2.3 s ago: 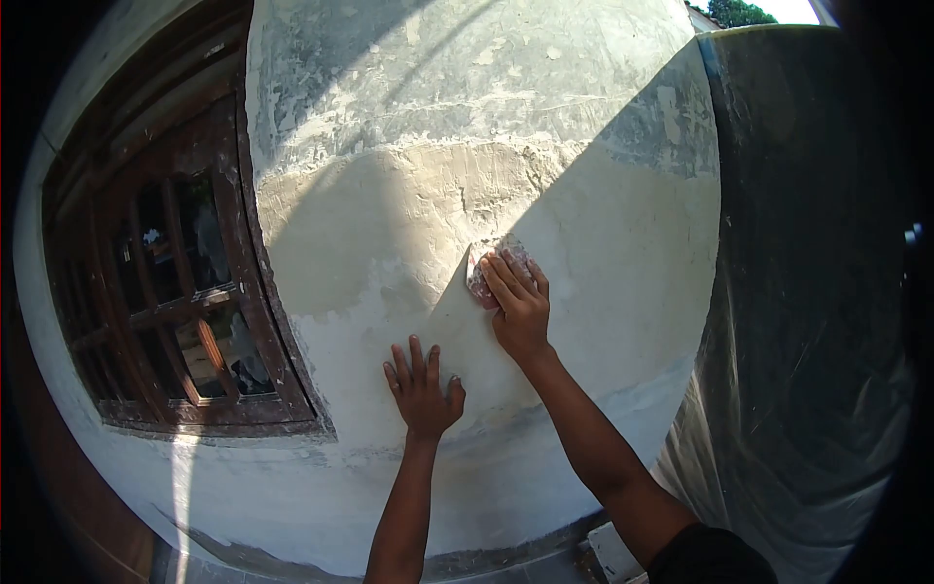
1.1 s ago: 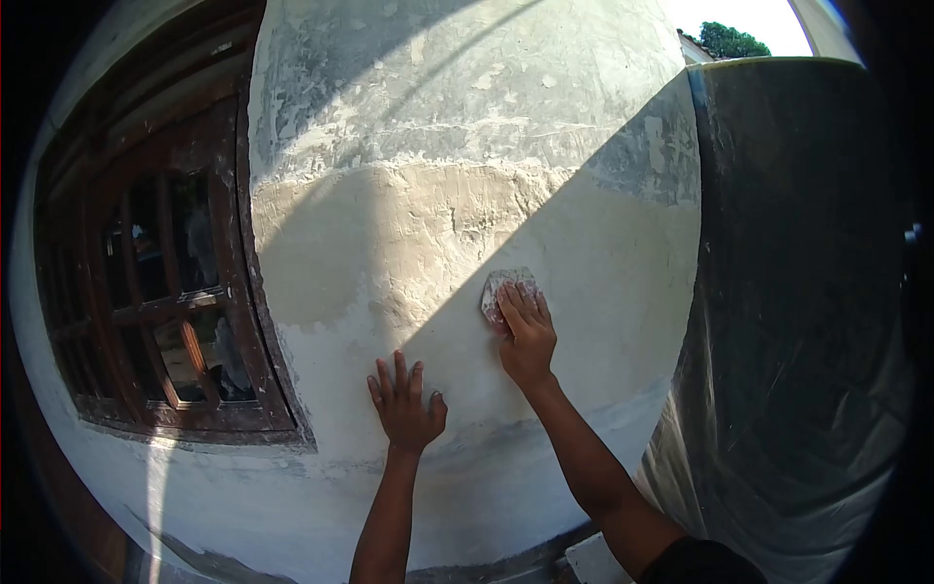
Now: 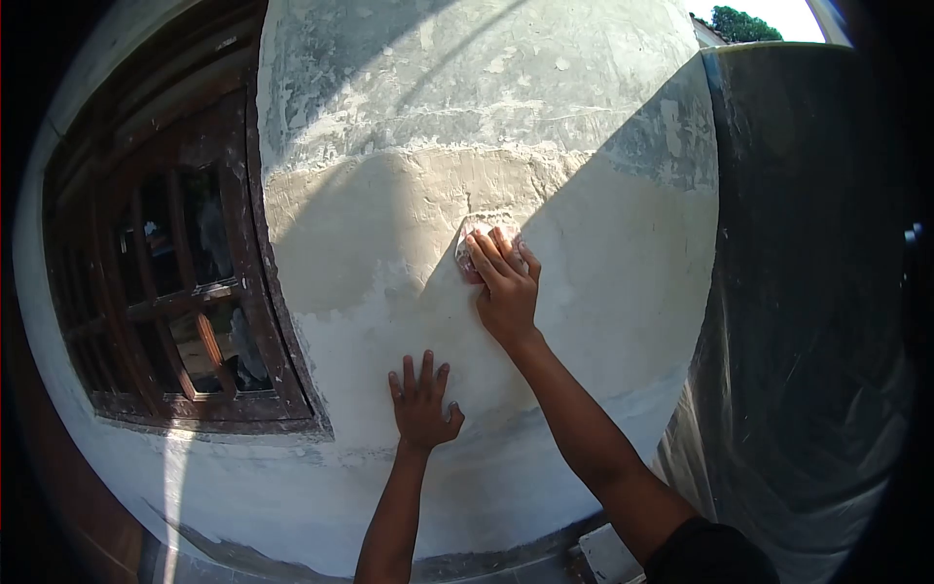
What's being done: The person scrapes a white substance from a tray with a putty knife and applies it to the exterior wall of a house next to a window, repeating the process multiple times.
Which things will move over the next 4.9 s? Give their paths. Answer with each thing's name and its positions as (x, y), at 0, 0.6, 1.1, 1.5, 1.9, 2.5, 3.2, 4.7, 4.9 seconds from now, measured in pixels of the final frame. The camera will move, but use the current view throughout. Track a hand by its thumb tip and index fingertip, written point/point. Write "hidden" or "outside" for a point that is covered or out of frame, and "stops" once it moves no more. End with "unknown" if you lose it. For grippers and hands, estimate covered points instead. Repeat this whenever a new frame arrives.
plaster-covered red putty scraper: (483, 248) (517, 223) (537, 191) (470, 265) (483, 320) (467, 283) (634, 511) (628, 564) (630, 565)
left hand: (450, 404)/(441, 362) (464, 401)/(448, 366) (455, 396)/(444, 366) (455, 400)/(444, 368) (454, 399)/(446, 368) (451, 404)/(444, 374) (570, 578)/(545, 562) (594, 581)/outside (593, 582)/outside
right hand: (493, 274)/(470, 240) (531, 246)/(511, 215) (545, 221)/(532, 183) (484, 292)/(461, 258) (498, 344)/(473, 318) (483, 303)/(455, 280) (638, 512)/(634, 506) (633, 561)/(625, 560) (635, 563)/(626, 564)

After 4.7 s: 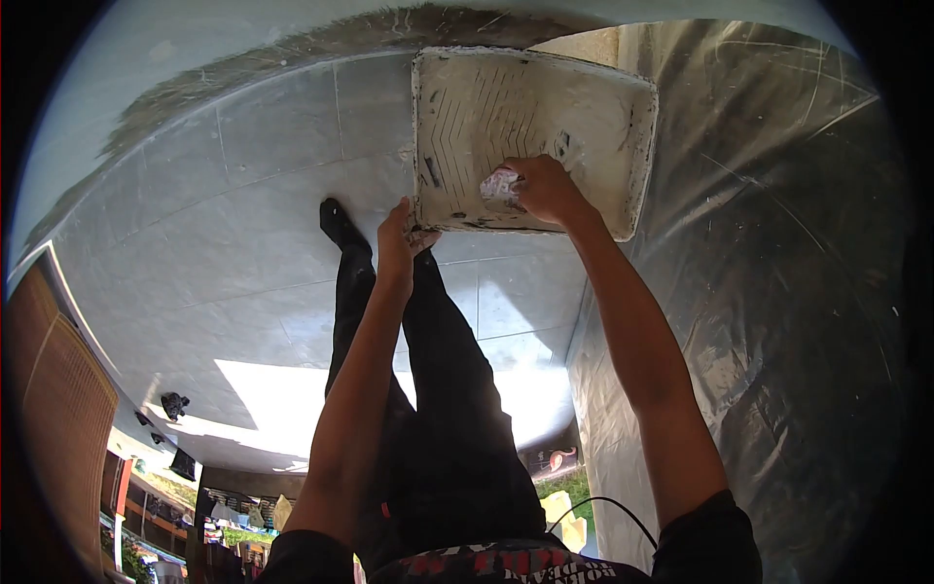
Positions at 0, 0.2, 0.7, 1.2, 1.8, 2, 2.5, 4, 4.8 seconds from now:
plaster-covered red putty scraper: (502, 185) (503, 194) (549, 216) (581, 241) (541, 204) (547, 187) (552, 169) (574, 210) (667, 298)
left hand: (405, 198)/(423, 203) (404, 198)/(418, 200) (405, 197)/(423, 200) (411, 204)/(422, 205) (412, 206)/(423, 208) (414, 203)/(425, 205) (414, 203)/(425, 204) (412, 199)/(423, 198) (226, 258)/(135, 121)
right hand: (515, 186)/(502, 169) (516, 198)/(499, 182) (565, 211)/(546, 202) (586, 243)/(592, 222) (547, 205)/(556, 191) (559, 185)/(559, 169) (570, 175)/(560, 159) (584, 208)/(567, 197) (695, 336)/(700, 224)

